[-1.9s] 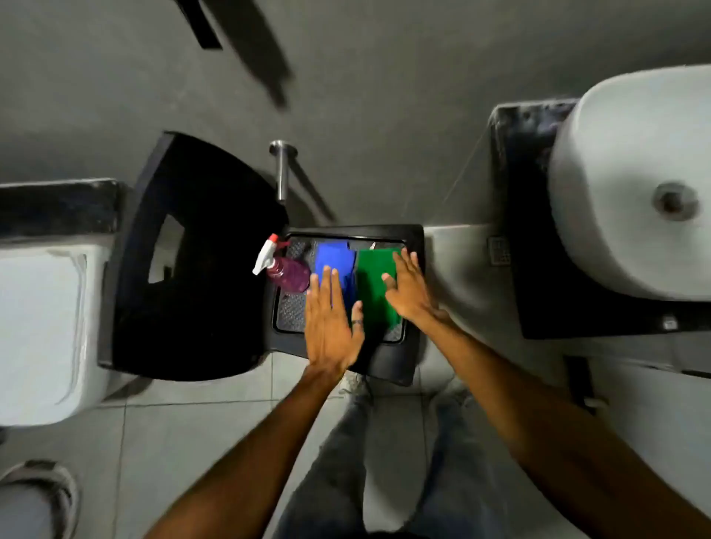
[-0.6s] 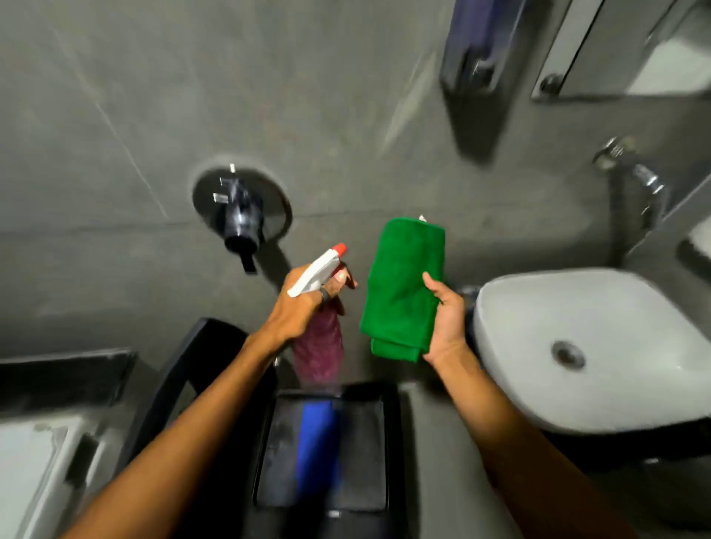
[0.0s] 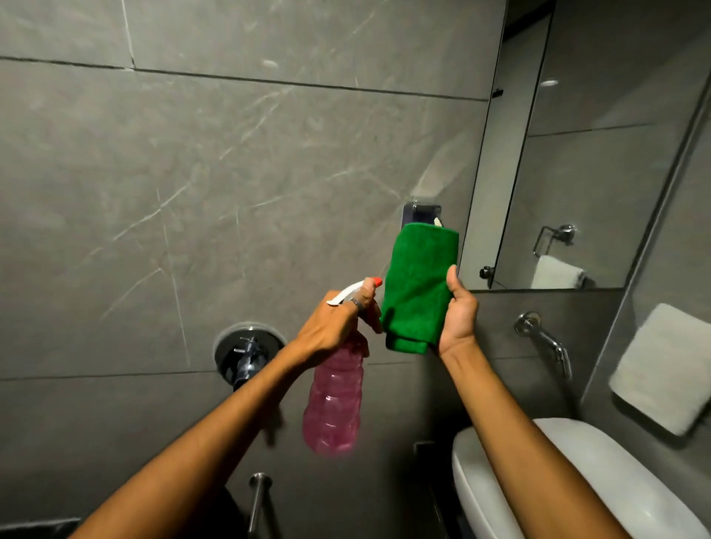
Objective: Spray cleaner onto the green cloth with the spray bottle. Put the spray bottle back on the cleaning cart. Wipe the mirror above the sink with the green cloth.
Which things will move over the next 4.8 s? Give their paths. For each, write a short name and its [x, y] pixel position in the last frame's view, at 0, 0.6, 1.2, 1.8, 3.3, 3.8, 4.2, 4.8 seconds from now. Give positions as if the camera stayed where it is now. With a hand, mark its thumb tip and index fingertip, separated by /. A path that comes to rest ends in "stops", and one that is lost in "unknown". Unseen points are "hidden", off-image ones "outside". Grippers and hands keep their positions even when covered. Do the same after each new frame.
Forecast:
pink spray bottle with white trigger: [338, 380] [318, 429] [299, 506] outside hidden hidden hidden hidden
green cloth: [420, 287] [421, 317] [416, 374] outside [539, 82] [601, 25] [706, 68] [519, 96]
left hand: [376, 276]/[387, 305] [357, 315]/[370, 347] [320, 449]/[319, 429] outside [466, 112]/[451, 67] [466, 105]/[458, 57] [477, 109]/[471, 60] [471, 128]/[465, 81]
right hand: [445, 268]/[416, 262] [447, 299]/[418, 293] [439, 356]/[413, 352] [380, 517]/[354, 517] [532, 59]/[571, 36] [574, 8]/outside outside [488, 97]/[499, 61]

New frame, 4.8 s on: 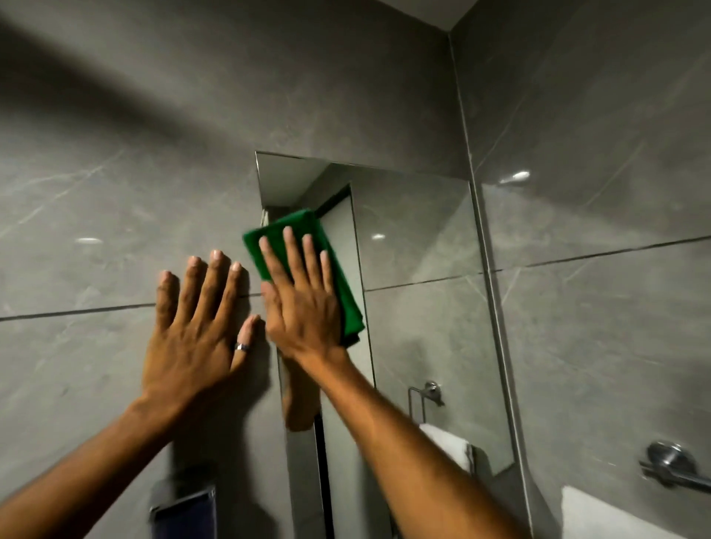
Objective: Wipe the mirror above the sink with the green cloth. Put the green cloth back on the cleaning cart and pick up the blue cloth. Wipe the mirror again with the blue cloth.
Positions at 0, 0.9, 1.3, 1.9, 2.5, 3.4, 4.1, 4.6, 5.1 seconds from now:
green cloth: [303, 278] [433, 377] [332, 466] [519, 442] [348, 509] hidden hidden hidden hidden
left hand: [256, 322]/[233, 265] [283, 360]/[267, 299] [275, 381]/[264, 319] [277, 379]/[262, 314] [293, 372]/[280, 317] unknown
right hand: [271, 280]/[273, 239] [417, 358]/[432, 331] [297, 474]/[306, 423] [513, 419]/[531, 404] [335, 507]/[335, 469] unknown

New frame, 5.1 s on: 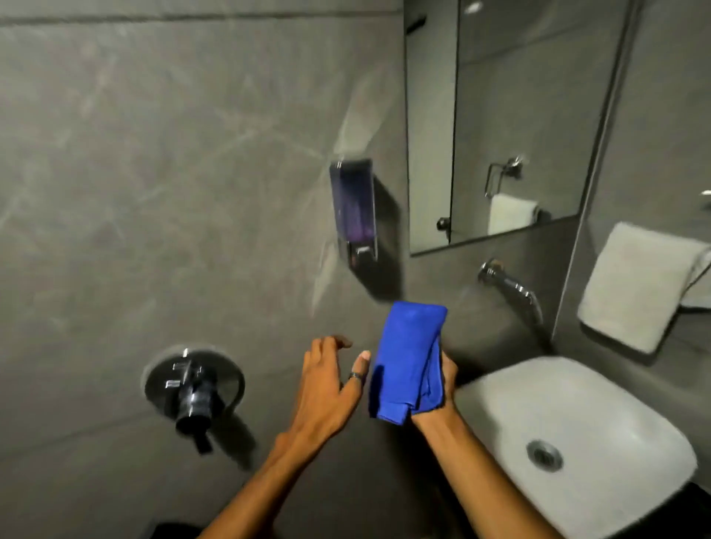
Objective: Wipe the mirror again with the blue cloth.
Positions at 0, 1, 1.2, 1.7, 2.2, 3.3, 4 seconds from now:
blue cloth: [409, 360] [552, 122] [617, 124] [465, 75] outside outside outside
left hand: [365, 354]/[350, 348] outside [410, 3]/outside [412, 16]/outside outside outside outside
right hand: [424, 341]/[408, 337] [547, 123]/[565, 98] [626, 107]/[651, 92] [442, 79]/[457, 35] outside outside outside

